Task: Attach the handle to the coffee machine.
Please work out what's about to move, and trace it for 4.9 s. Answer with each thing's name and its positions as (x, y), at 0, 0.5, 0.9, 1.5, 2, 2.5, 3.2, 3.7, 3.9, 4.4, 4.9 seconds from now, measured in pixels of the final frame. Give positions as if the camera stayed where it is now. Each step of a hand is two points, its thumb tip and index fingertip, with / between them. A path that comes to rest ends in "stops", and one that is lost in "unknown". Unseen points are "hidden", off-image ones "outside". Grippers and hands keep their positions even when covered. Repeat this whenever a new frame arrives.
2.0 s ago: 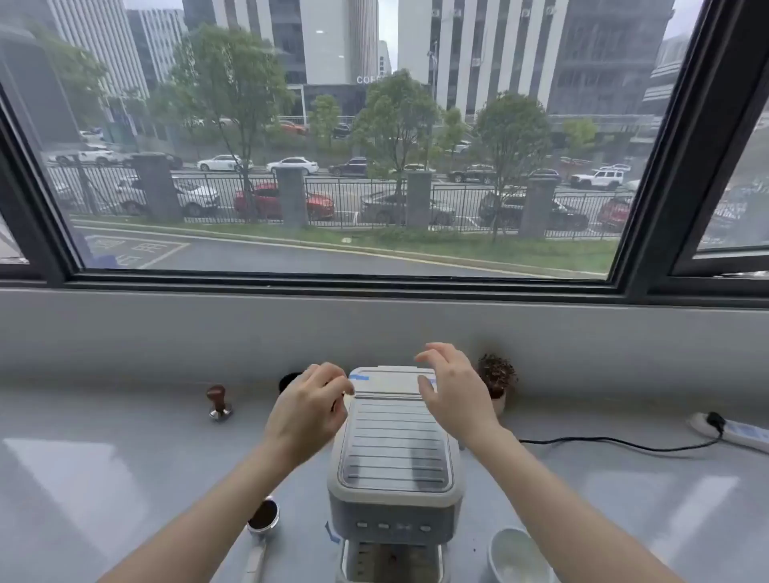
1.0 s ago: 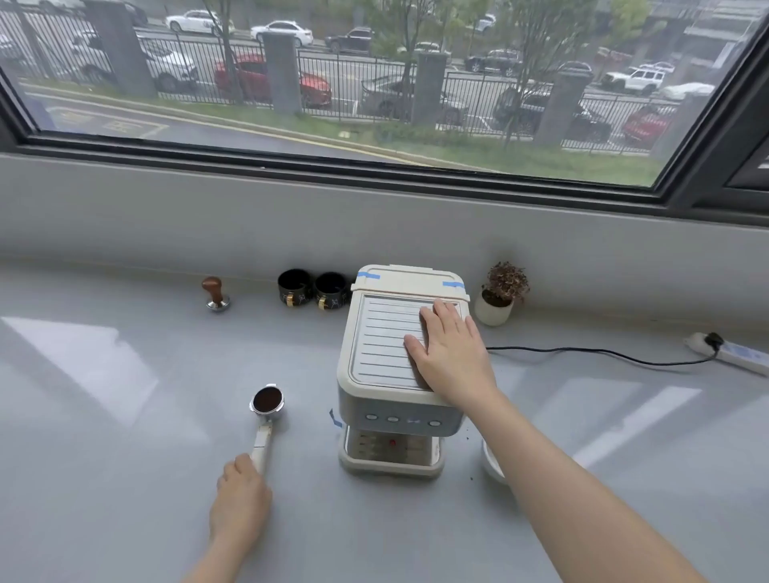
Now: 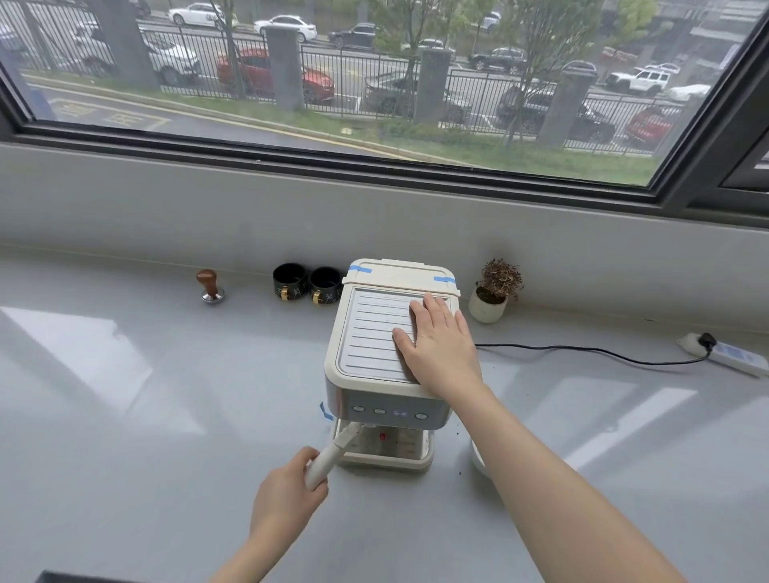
portafilter with cream handle: (348, 435) (341, 430) (336, 429) (337, 430) (331, 425) (328, 425) (323, 410) (323, 417) (324, 418) (343, 436) (355, 444)
left hand: (318, 479)/(319, 467) (339, 445)/(342, 432) (331, 448)/(338, 433) (333, 451)/(338, 433) (327, 442)/(333, 426) (324, 443)/(332, 423) (319, 428)/(327, 409) (321, 438)/(326, 415) (323, 438)/(328, 416) (343, 461)/(343, 435) (362, 465)/(358, 474)

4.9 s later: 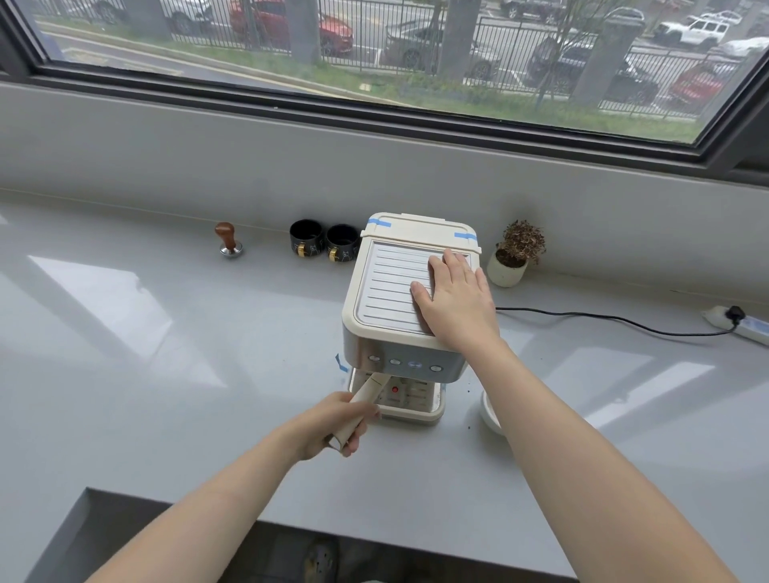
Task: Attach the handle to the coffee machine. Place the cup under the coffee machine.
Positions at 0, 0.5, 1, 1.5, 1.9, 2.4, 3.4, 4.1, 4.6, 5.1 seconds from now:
portafilter with cream handle: (370, 391) (378, 393) (387, 394) stops
white cup: (490, 414) (490, 414) (490, 414) (490, 414) (490, 414) (490, 414) (512, 409) (467, 397) (416, 394) (402, 387)
left hand: (376, 411)/(372, 420) (388, 409)/(376, 417) (398, 409)/(388, 421) (398, 410)/(390, 421) (397, 409)/(390, 426) (396, 413)/(394, 424) (396, 426)/(393, 425) stops
right hand: (418, 280)/(435, 255) (420, 280)/(435, 256) (422, 279)/(435, 256) (422, 279)/(435, 255) (423, 278)/(436, 255) (450, 291)/(441, 278) (526, 428)/(517, 443) (480, 411)/(482, 420) (430, 392)/(429, 396) (415, 381)/(418, 390)

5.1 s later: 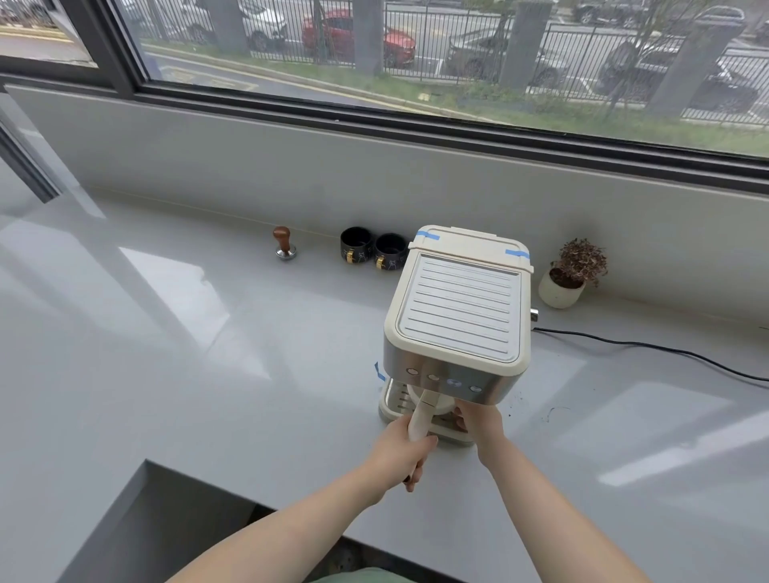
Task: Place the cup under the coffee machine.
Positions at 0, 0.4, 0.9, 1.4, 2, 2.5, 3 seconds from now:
left hand: (432, 440)/(426, 438) (433, 439)/(428, 438) (433, 441)/(430, 439) (439, 389)/(395, 311) (425, 386)/(403, 322) stops
right hand: (453, 399)/(456, 408) (455, 399)/(459, 410) (483, 402)/(481, 409) (499, 365)/(530, 334) (452, 382)/(503, 347) (451, 385)/(501, 348) (482, 397)/(505, 350)

